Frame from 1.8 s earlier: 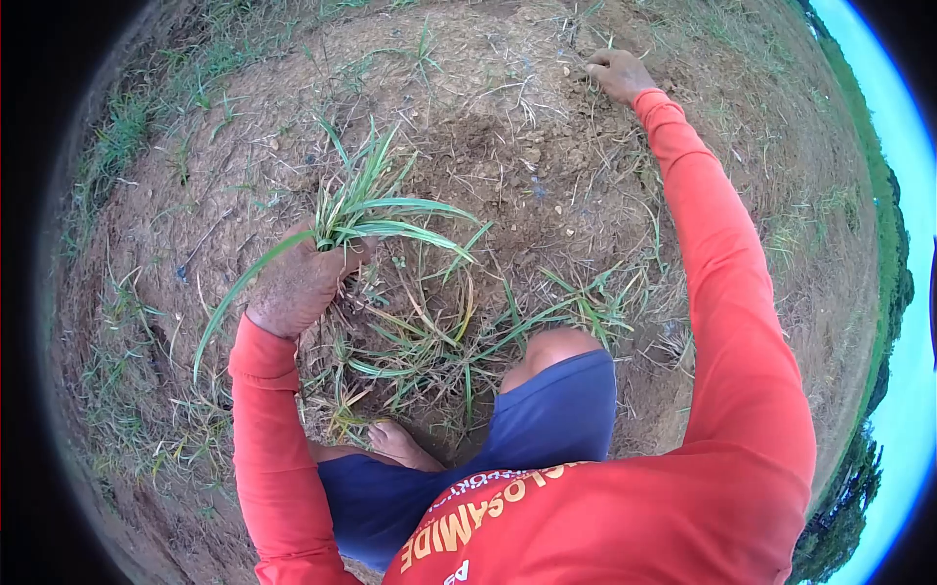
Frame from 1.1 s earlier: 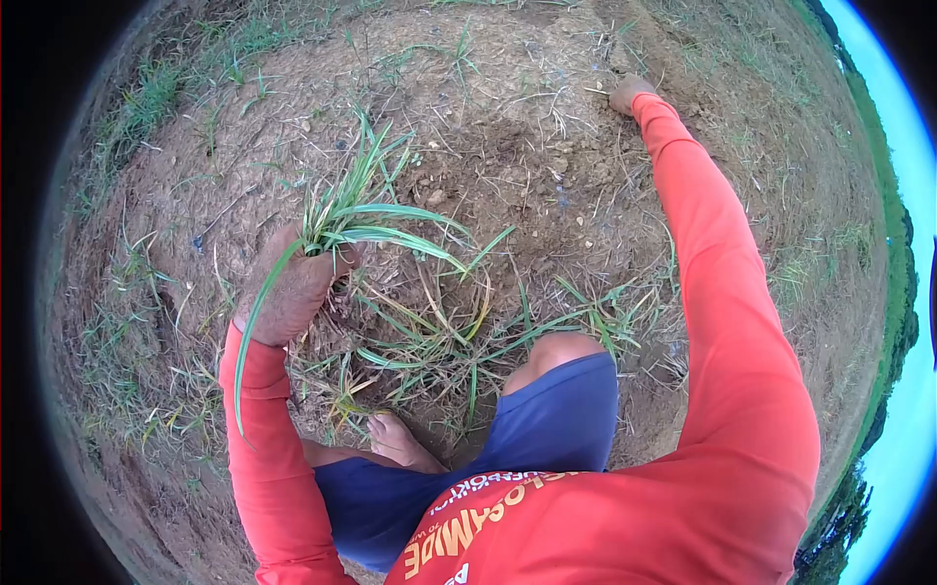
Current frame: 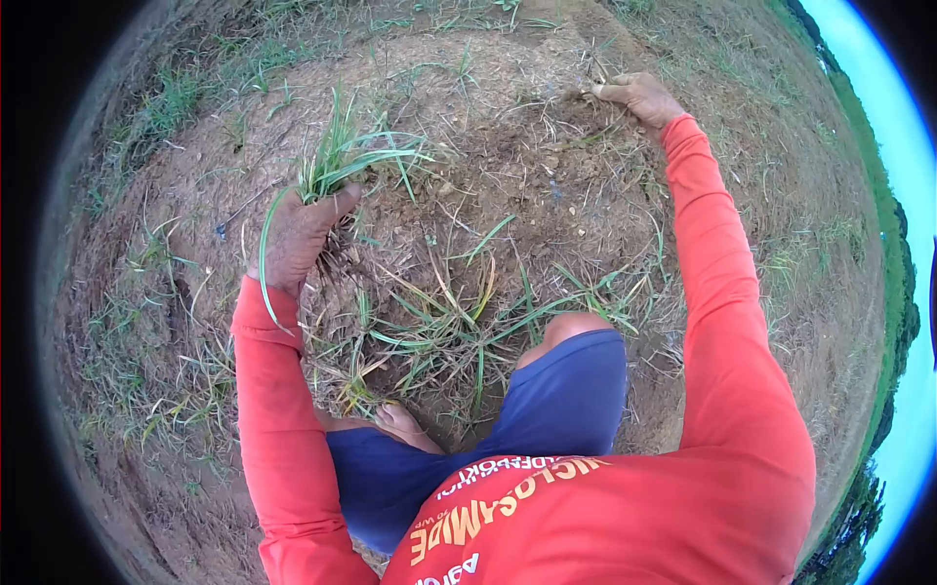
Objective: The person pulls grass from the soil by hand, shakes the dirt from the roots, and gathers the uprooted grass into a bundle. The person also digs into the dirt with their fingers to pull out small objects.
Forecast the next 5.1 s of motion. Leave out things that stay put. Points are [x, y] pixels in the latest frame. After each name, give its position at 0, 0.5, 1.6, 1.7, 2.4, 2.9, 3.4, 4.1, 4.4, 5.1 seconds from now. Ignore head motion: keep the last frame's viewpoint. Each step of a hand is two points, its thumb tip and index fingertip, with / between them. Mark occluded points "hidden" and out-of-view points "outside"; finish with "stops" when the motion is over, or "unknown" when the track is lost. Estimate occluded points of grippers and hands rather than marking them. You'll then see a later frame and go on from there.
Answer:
bundle of green grass with roots: [325, 187] [315, 181] [331, 153] [330, 152] [228, 166] [205, 166] [202, 164] [187, 173] [194, 167] [269, 151]
small grass sprig: [594, 76] [542, 133] [380, 156] [386, 166] hidden hidden hidden hidden hidden hidden
left hand: [357, 191]/[359, 190] [347, 184]/[345, 191] [352, 148]/[371, 145] [358, 148]/[380, 149] [253, 144]/[255, 150] [225, 147]/[228, 148] [223, 145]/[228, 149] [205, 153]/[212, 158] [217, 151]/[222, 154] [300, 163]/[301, 161]
right hand: [595, 93]/[604, 103] [535, 155]/[539, 158] [390, 178]/[390, 175] [402, 171]/[405, 175] [412, 99]/[425, 92] [418, 72]/[432, 72] [378, 90]/[390, 82] [445, 60]/[452, 65] [480, 69]/[481, 78] [456, 85]/[469, 80]

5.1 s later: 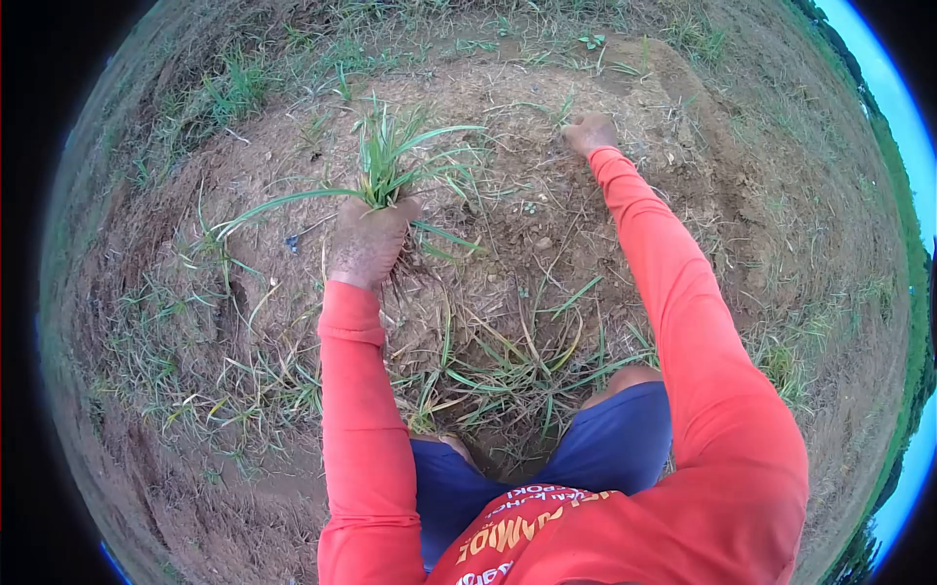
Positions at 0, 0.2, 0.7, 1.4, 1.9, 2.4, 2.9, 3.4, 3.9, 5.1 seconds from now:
bundle of green grass with roots: [381, 184] [354, 186] [355, 180] [246, 216] [230, 226] [258, 210] [205, 250] [215, 243] [379, 259] [391, 244]
left hand: [419, 207]/[415, 202] [390, 196]/[390, 199] [392, 188]/[393, 191] [281, 207]/[285, 203] [254, 217]/[257, 213] [290, 214]/[297, 208] [230, 245]/[238, 246] [233, 245]/[236, 246] [394, 230]/[397, 212] [428, 246]/[427, 231]
right hand: [556, 132]/[566, 127] [555, 120]/[561, 118] [572, 96]/[581, 96] [436, 145]/[436, 129] [436, 136]/[441, 131] [374, 144]/[375, 139] [391, 198]/[392, 181] [373, 168]/[384, 160] [387, 237]/[371, 199] [551, 376]/[552, 373]

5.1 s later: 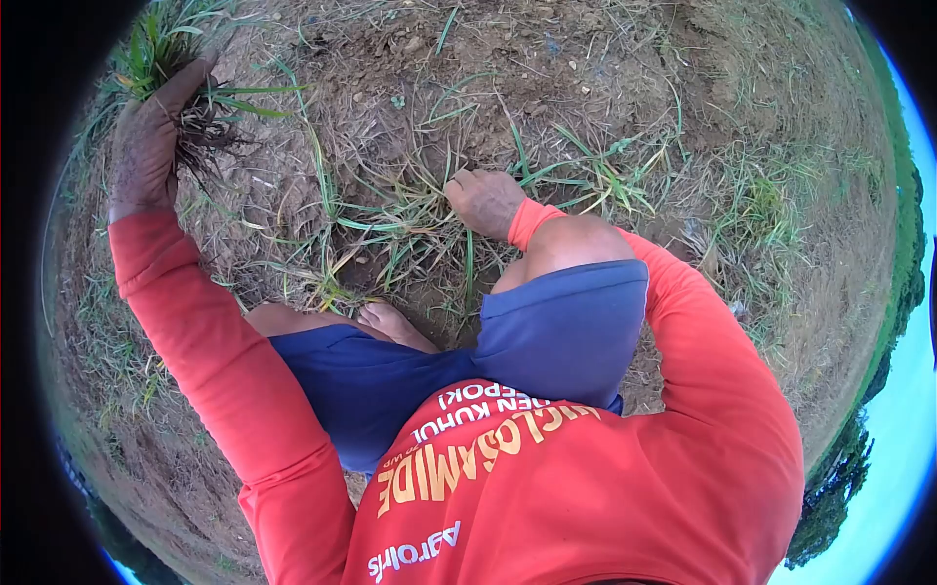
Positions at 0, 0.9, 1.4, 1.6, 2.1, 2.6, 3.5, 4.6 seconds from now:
bundle of green grass with roots: [168, 80] [201, 132] [208, 64] [197, 63] [172, 63] [198, 63] [204, 50] [197, 50]
yellow-green grass tuft: [442, 190] [554, 123] [599, 151] [588, 142] [581, 142] [633, 135] [633, 138] [592, 171]
left hand: [200, 62]/[212, 53] [204, 52]/[202, 53] [208, 54]/[230, 35] [220, 44]/[237, 35] [207, 48]/[214, 45] [225, 43]/[236, 34] [231, 46]/[248, 40] [234, 40]/[234, 48]
right hand: [462, 199]/[463, 195] [538, 141]/[547, 144] [587, 158]/[603, 159] [591, 159]/[601, 161] [590, 164]/[600, 165] [617, 156]/[633, 162] [614, 162]/[630, 165] [601, 197]/[603, 196]

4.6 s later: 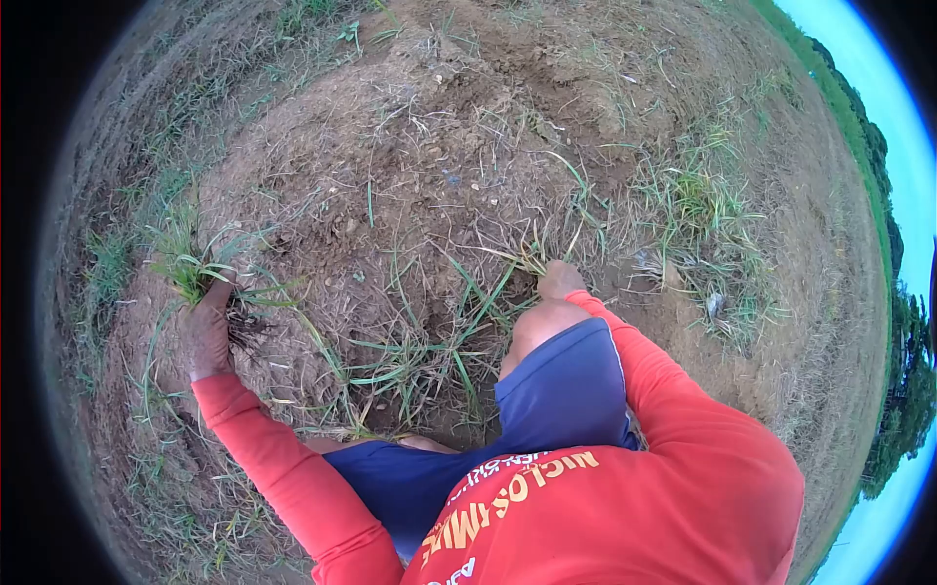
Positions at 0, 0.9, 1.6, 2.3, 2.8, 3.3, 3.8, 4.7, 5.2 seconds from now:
bundle of green grass with roots: [198, 278] [249, 246] [446, 197] [756, 268] [743, 260] stops
yellow-green grass tuft: [533, 260] [576, 164] [474, 236] hidden hidden hidden hidden hidden hidden
thin green grass shoot: hidden [574, 183] [574, 183] [574, 183] [574, 183] [575, 185] [690, 205] hidden hidden
small dry root piece: hidden hidden hidden hidden hidden hidden hidden [546, 117] [580, 124]
left hand: [225, 270]/[227, 274] [273, 251]/[275, 250] [468, 202]/[493, 202] [332, 244]/[328, 245] [297, 287]/[294, 284] [294, 282]/[291, 280] [279, 300]/[278, 298] [272, 306]/[269, 306] [277, 297]/[275, 299]
right hand: [547, 280]/[550, 277] [548, 162]/[536, 178] [471, 256]/[472, 200] [739, 256]/[759, 255] [597, 187]/[599, 176] [577, 202]/[580, 203] [679, 212]/[677, 212] [544, 118]/[546, 118] [593, 124]/[591, 125]

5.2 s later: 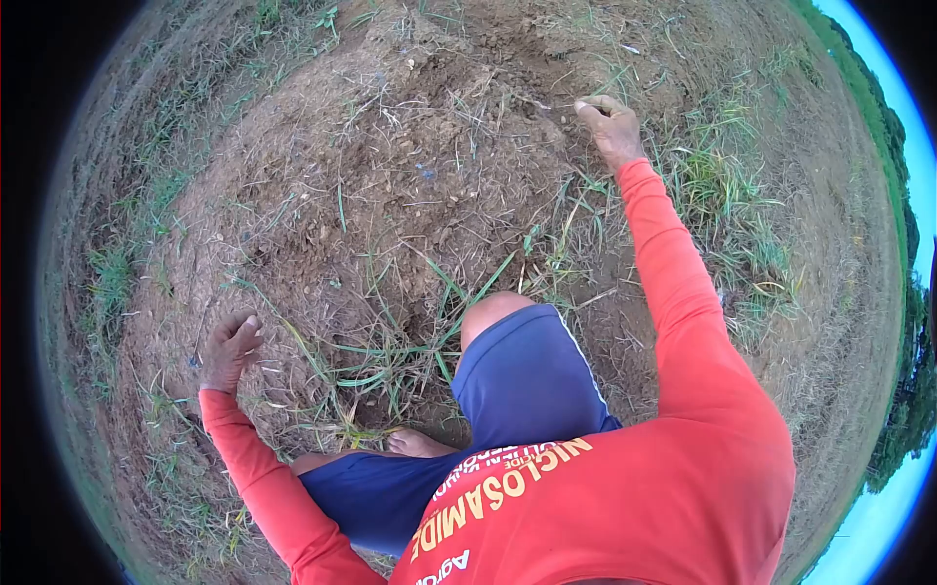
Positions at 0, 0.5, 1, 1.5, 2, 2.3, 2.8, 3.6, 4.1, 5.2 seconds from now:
handful of long grass blades: hidden hidden hidden hidden hidden hidden [228, 318] [256, 388] [257, 386] [321, 381]
left hand: [252, 318]/[254, 315] [183, 386]/[188, 377] [282, 458]/[284, 455] [238, 286]/[233, 281] [229, 265]/[236, 271] [222, 280]/[229, 284] [215, 319]/[221, 322] [268, 401]/[264, 403] [270, 399]/[263, 402] [310, 379]/[314, 398]
right hand: [579, 106]/[578, 106] [590, 175]/[592, 180] [340, 269]/[355, 258] [347, 351]/[352, 332] [349, 335]/[351, 315] [345, 343]/[347, 325] [346, 349]/[350, 331] [343, 359]/[342, 341] [347, 356]/[349, 339] [352, 363]/[353, 346]

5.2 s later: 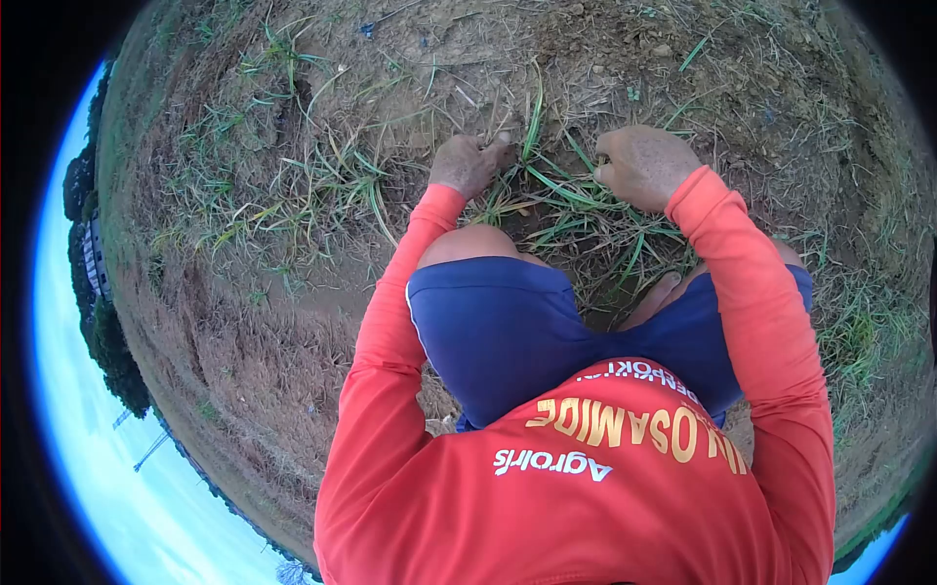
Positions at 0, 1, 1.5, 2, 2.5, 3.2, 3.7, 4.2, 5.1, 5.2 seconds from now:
handful of long grass blades: [512, 152] [517, 184] [430, 185] [450, 185] [438, 181] [364, 225] [370, 178] [373, 180] [358, 221] [333, 230]
few green grass blades: hidden [607, 214] [566, 199] [582, 182] [636, 154] [577, 213] [587, 205] [621, 130] [672, 115] [666, 113]
left hand: [508, 141]/[481, 161] [522, 169]/[522, 183] [437, 161]/[440, 166] [460, 178]/[436, 194] [453, 184]/[450, 194] [355, 211]/[357, 216] [368, 173]/[358, 184] [379, 176]/[379, 186] [362, 205]/[368, 215] [342, 211]/[349, 220]
right hand: [606, 172]/[615, 159] [608, 162]/[618, 157] [575, 198]/[582, 197] [581, 197]/[596, 202] [622, 163]/[641, 178] [566, 220]/[594, 225] [571, 218]/[593, 229] [615, 135]/[639, 153] [662, 117]/[693, 137] [653, 116]/[684, 135]

